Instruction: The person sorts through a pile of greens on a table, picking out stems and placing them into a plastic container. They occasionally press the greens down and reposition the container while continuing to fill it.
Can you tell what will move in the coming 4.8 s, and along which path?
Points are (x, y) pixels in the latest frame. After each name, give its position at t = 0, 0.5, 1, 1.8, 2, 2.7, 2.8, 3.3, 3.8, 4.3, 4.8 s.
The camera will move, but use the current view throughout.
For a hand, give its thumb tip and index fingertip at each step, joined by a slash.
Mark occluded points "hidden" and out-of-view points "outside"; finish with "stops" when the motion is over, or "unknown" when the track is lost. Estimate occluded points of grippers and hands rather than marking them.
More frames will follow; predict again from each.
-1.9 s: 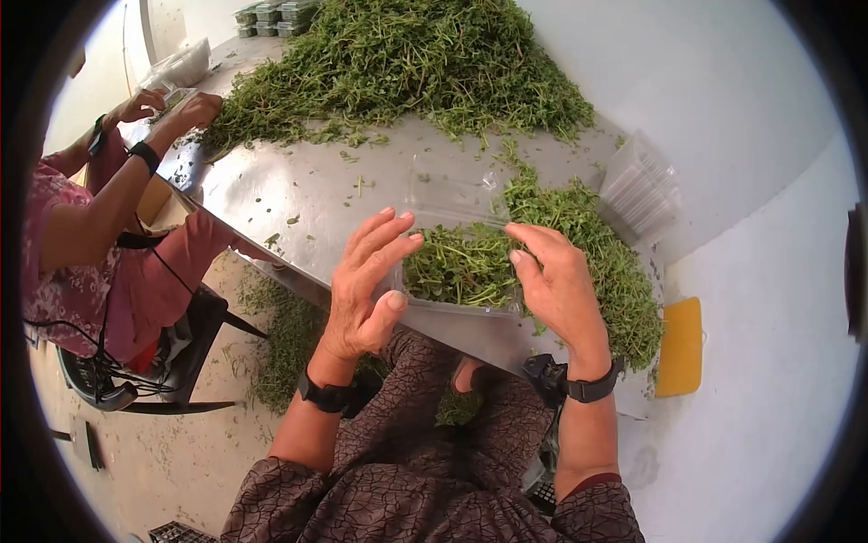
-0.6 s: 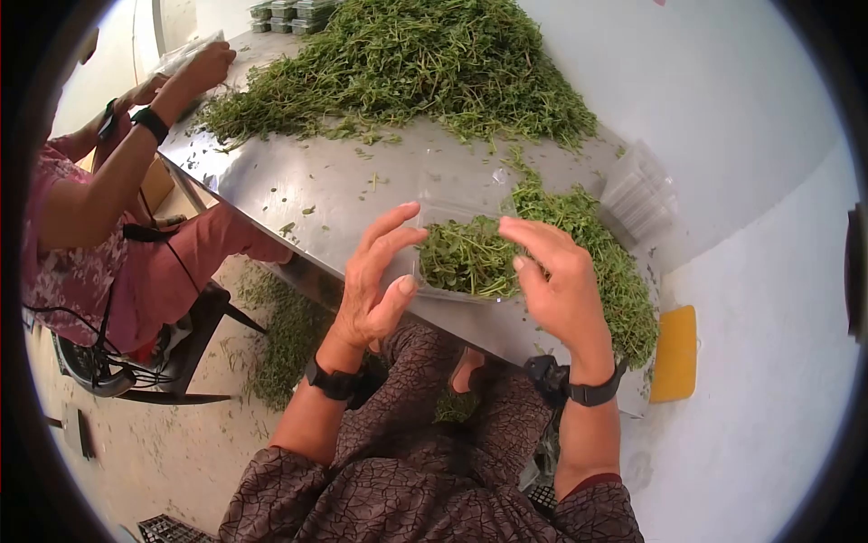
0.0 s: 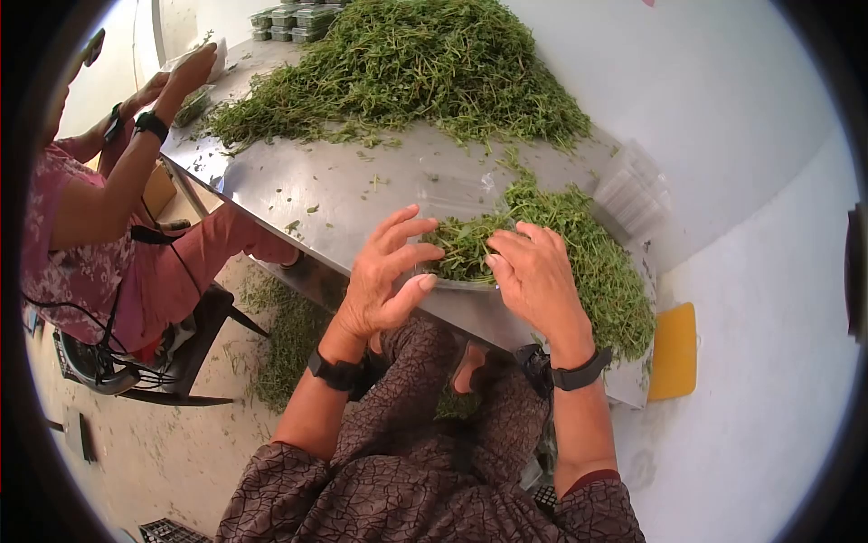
small bunch of green stems: hidden hidden hidden hidden hidden hidden hidden hidden hidden (586, 265) (614, 261)
left hand: (429, 287)/(436, 254) (427, 283)/(434, 249) (422, 279)/(429, 242) (428, 280)/(430, 238) (429, 278)/(429, 235) (424, 278)/(427, 240) stops
right hand: (494, 261)/(495, 243) (484, 275)/(486, 261) (496, 265)/(497, 244) (545, 273)/(553, 249) (587, 270)/(601, 274) (596, 276)/(601, 280) (604, 273)/(608, 279) (628, 259)/(630, 263) (574, 267)/(595, 275) (583, 269)/(590, 274) (617, 251)/(615, 249)

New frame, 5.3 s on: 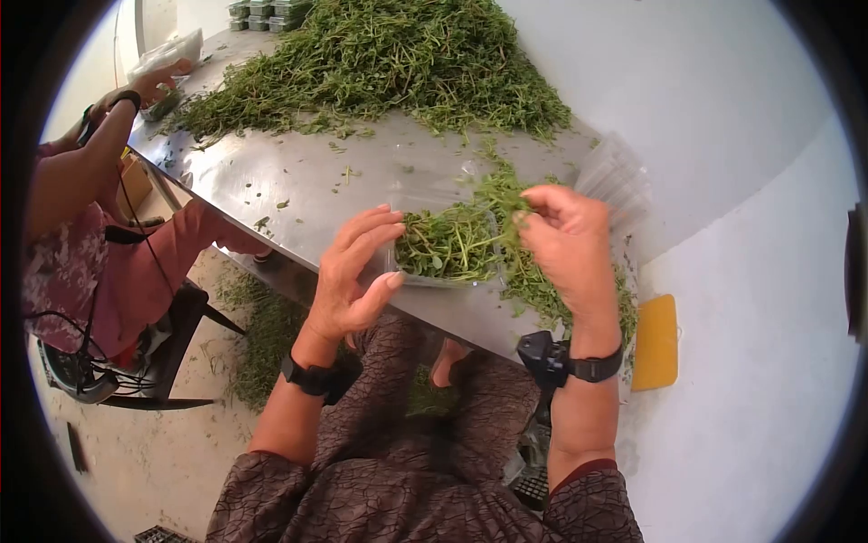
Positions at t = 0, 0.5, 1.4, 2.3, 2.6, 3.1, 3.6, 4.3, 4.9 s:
clear plastic clamshell container: (445, 233) (439, 232) (472, 251) (475, 259) (473, 265) (479, 257) (481, 272) (476, 268) (469, 261)
small bunch of green stems: (510, 210) (452, 229) hidden hidden hidden hidden hidden hidden hidden
left hand: (398, 280)/(400, 227) (395, 273)/(379, 197) (434, 318)/(433, 265) (405, 293)/(430, 276) (443, 323)/(459, 307) (461, 346)/(485, 318) (458, 350)/(470, 316) (472, 347)/(474, 301) (470, 348)/(471, 313)
right hand: (520, 216)/(515, 208) (497, 270)/(500, 243) (510, 313)/(512, 288) (510, 341)/(514, 321) (512, 343)/(518, 320) (503, 347)/(514, 319) (509, 345)/(519, 318) (513, 353)/(515, 307) (497, 299)/(500, 281)

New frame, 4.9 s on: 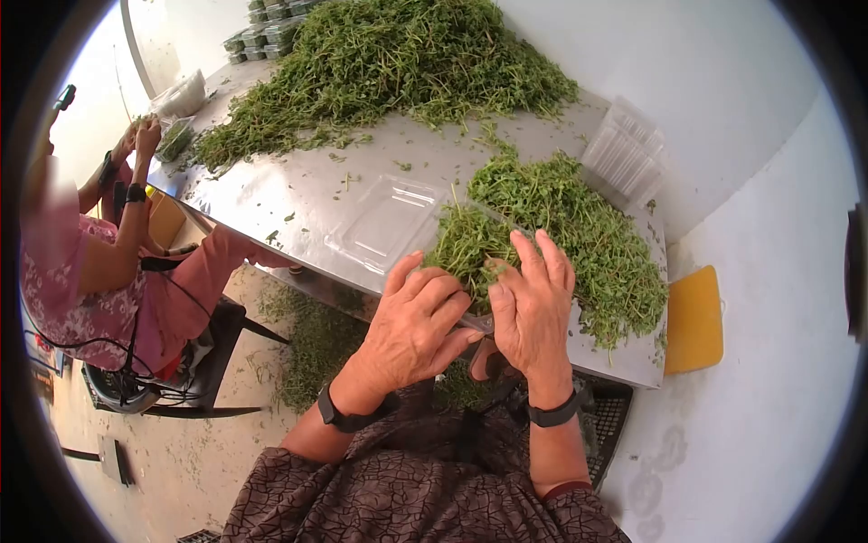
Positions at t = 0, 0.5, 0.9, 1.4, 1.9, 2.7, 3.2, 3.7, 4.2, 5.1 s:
clear plastic clamshell container: (458, 247) (459, 252) (454, 252) (462, 255) (461, 254) (464, 256) (459, 245) (439, 226) stops
left hand: (470, 336)/(466, 300) (449, 332)/(445, 294) (404, 315)/(397, 285) (440, 260)/(444, 223) (436, 216)/(463, 190) (414, 308)/(442, 268) (427, 302)/(451, 285) (428, 281)/(444, 248) (436, 283)/(445, 256) (433, 284)/(443, 258)
right hand: (491, 283)/(499, 265) (509, 285)/(513, 266) (513, 306)/(522, 276) (515, 309)/(524, 278) (505, 315)/(515, 289) (505, 319)/(513, 300) (506, 316)/(512, 299) (632, 270)/(640, 264) (615, 263)/(629, 275) (605, 271)/(616, 256)

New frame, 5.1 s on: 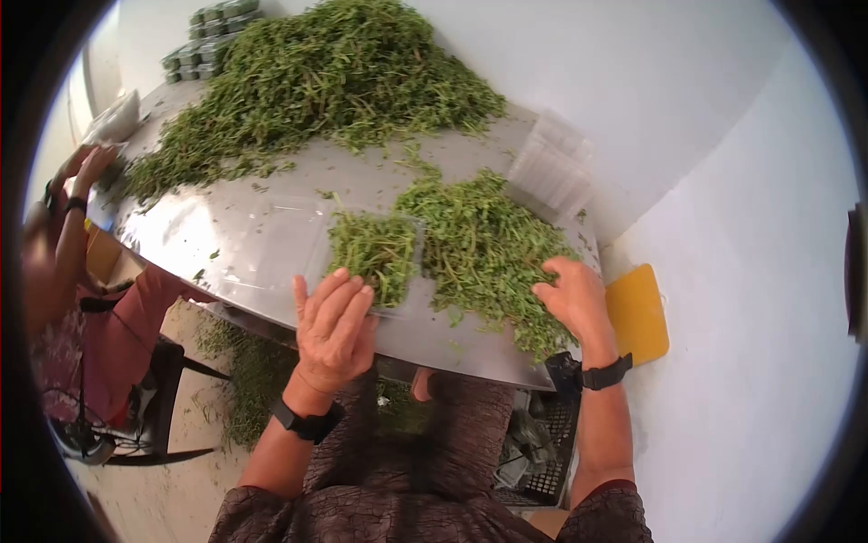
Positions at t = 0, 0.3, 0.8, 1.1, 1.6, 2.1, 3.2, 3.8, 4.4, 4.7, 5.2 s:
small bunch of green stems: (548, 288) (562, 278) (421, 227) (378, 245) hidden hidden hidden hidden hidden hidden hidden
small bunch of green stems: hidden hidden hidden hidden hidden hidden hidden hidden (541, 263) (539, 250) (446, 212)
left hand: (361, 317)/(368, 290) (359, 319)/(364, 293) (359, 319)/(362, 290) (356, 317)/(356, 295) stops
right hand: (537, 286)/(547, 270) (557, 273)/(556, 268) (423, 220)/(418, 208) (507, 244)/(504, 236) (556, 339)/(562, 320) (546, 299)/(548, 295) (546, 243)/(554, 242) (552, 245)/(552, 246) (539, 270)/(538, 254) (544, 254)/(540, 251) (460, 210)/(458, 195)

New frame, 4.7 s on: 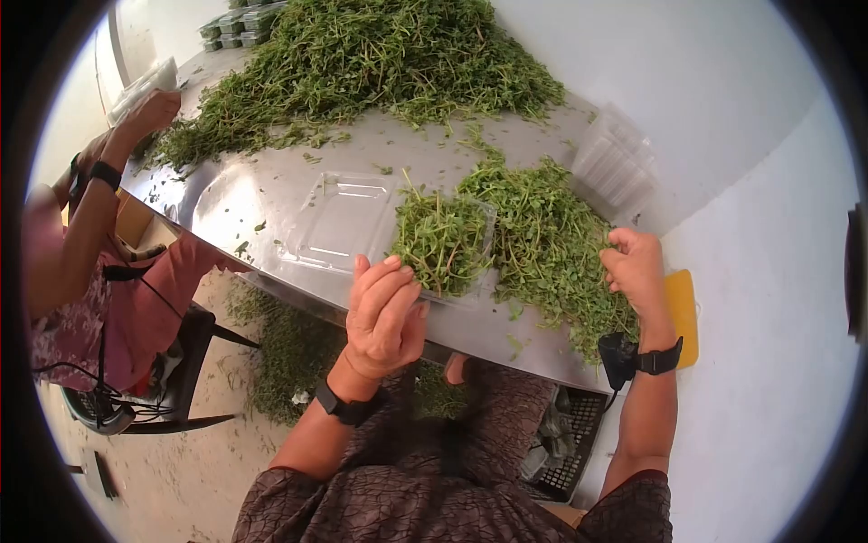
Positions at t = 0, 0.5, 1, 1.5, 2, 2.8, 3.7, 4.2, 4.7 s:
small bunch of green stems: (601, 250) (524, 204) hidden hidden hidden hidden hidden hidden hidden
small bunch of green stems: hidden hidden hidden hidden hidden hidden (627, 303) (646, 304) (635, 262)
right hand: (606, 255)/(601, 251) (541, 204)/(535, 187) (631, 283)/(634, 274) (619, 324)/(626, 317) (649, 303)/(648, 305) (641, 287)/(642, 291) (625, 311)/(631, 314) (654, 301)/(650, 290) (651, 267)/(647, 255)

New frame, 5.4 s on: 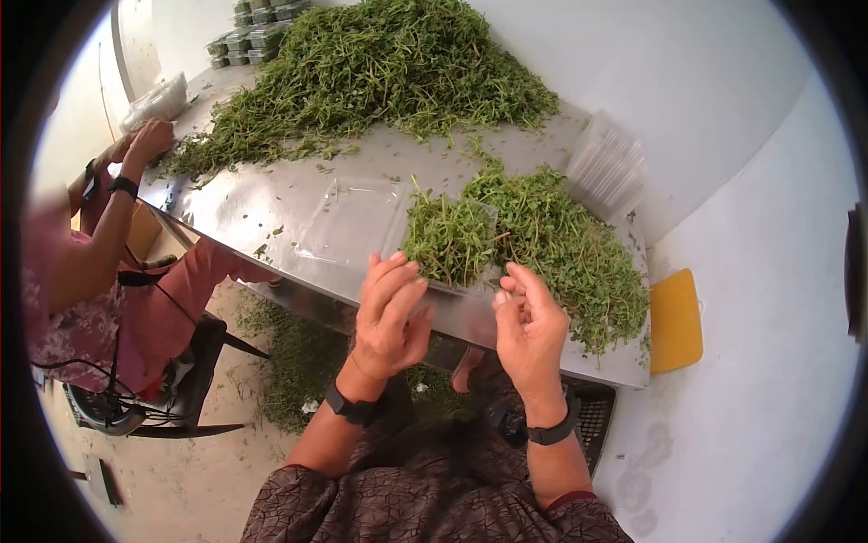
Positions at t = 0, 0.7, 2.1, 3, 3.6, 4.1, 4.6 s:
clear plastic clamshell container: (433, 236) (434, 239) (440, 236) (442, 264) (445, 264) (452, 256) (455, 264)
left hand: (418, 305)/(425, 284) (311, 287)/(307, 260) (399, 302)/(392, 255) (392, 324)/(394, 293) (448, 331)/(454, 284) (469, 330)/(467, 292) (438, 318)/(447, 281)
right hand: (499, 297)/(508, 265) (494, 307)/(505, 275) (490, 321)/(493, 281) (495, 329)/(494, 305) (493, 329)/(494, 319) (482, 321)/(484, 311) (520, 321)/(521, 294)

